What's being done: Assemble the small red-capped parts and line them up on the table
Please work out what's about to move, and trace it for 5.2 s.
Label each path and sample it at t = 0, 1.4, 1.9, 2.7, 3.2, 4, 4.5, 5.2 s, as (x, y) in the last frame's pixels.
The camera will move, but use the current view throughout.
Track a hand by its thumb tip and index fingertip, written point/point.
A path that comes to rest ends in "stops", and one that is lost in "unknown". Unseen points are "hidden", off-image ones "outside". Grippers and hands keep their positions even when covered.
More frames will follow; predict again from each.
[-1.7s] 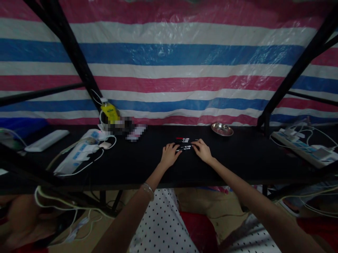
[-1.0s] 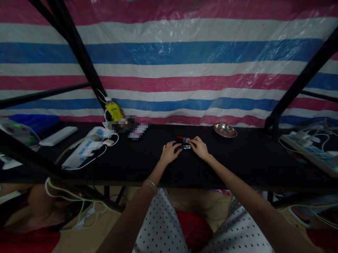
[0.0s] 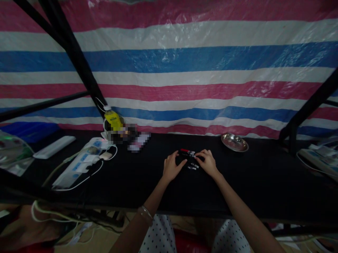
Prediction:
left hand: (185, 160)/(179, 151) (182, 158)/(178, 152) (181, 159)/(179, 153) (181, 158)/(182, 157) (180, 155)/(181, 155) (187, 160)/(187, 156) (183, 159)/(185, 157) (183, 159)/(184, 157)
right hand: (196, 157)/(195, 156) (206, 151)/(206, 151) (200, 155)/(199, 156) (197, 157)/(196, 158) (208, 150)/(205, 150) (205, 152)/(202, 149) (204, 153)/(202, 150) (194, 155)/(191, 151)

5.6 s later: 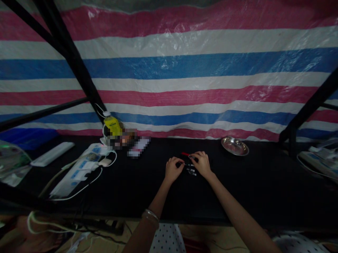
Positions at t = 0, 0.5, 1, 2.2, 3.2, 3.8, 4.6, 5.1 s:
left hand: (183, 164)/(184, 163) (183, 162)/(183, 163) (177, 156)/(178, 157) (186, 152)/(183, 144) (183, 149)/(179, 146) (187, 159)/(187, 158) stops
right hand: (191, 158)/(189, 156) (193, 158)/(193, 157) (193, 155)/(192, 155) (193, 156)/(191, 157) (191, 158)/(190, 155) (203, 152)/(202, 150) (206, 158)/(204, 158) (198, 156)/(196, 153)

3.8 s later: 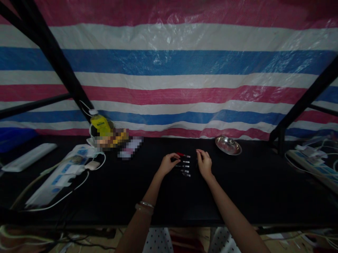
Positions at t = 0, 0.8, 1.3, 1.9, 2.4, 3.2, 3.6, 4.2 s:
red pen: (183, 155) (183, 155) (183, 155) (189, 145) (184, 147) (179, 154) (179, 154) (181, 158)
left hand: (180, 160)/(181, 159) (179, 159)/(181, 159) (178, 159)/(179, 159) (175, 154)/(175, 155) (174, 152)/(174, 152) (178, 157)/(179, 155) (176, 156)/(178, 154) (179, 158)/(179, 156)
right hand: (197, 153)/(197, 151) (200, 159)/(198, 158) (191, 156)/(190, 154) (193, 150)/(193, 149) (190, 153)/(189, 153) (193, 153)/(191, 150) (197, 152)/(195, 152) (188, 161)/(191, 157)

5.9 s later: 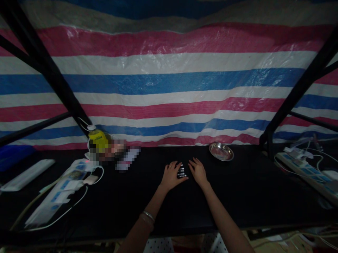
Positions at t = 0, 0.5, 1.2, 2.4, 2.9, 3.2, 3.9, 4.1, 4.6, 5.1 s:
left hand: (187, 178)/(182, 164) (187, 177)/(184, 164) (184, 172)/(184, 165) (180, 175)/(183, 171) (198, 185)/(201, 175) (194, 184)/(201, 179) (191, 182)/(196, 180) (190, 183)/(195, 179) (192, 182)/(195, 180) (190, 179)/(189, 173)
right hand: (190, 165)/(189, 161) (187, 165)/(189, 160) (187, 164)/(190, 159) (203, 176)/(202, 172) (201, 179)/(198, 175) (200, 179)/(197, 176) (197, 183)/(195, 182) (197, 182)/(195, 181) (197, 182)/(195, 181) (190, 185)/(189, 175)

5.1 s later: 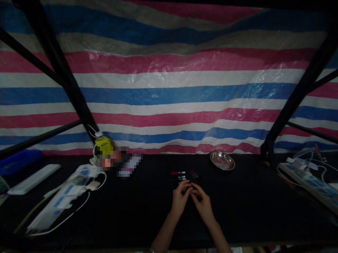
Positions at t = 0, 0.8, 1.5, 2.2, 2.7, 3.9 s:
left hand: (191, 187)/(190, 181) (188, 188)/(183, 175) (178, 191)/(180, 187) (183, 189)/(186, 188) (184, 187)/(184, 187) (168, 182)/(170, 185)
right hand: (191, 193)/(190, 183) (191, 193)/(188, 184) (189, 185)/(190, 179) (195, 181)/(198, 179) (188, 179)/(187, 176) (184, 183)/(184, 181)

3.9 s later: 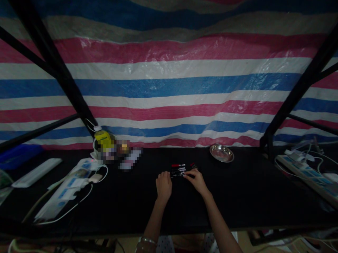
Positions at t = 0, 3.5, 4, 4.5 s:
left hand: (168, 174)/(170, 177) (165, 237)/(163, 224) (164, 240)/(164, 225) unknown

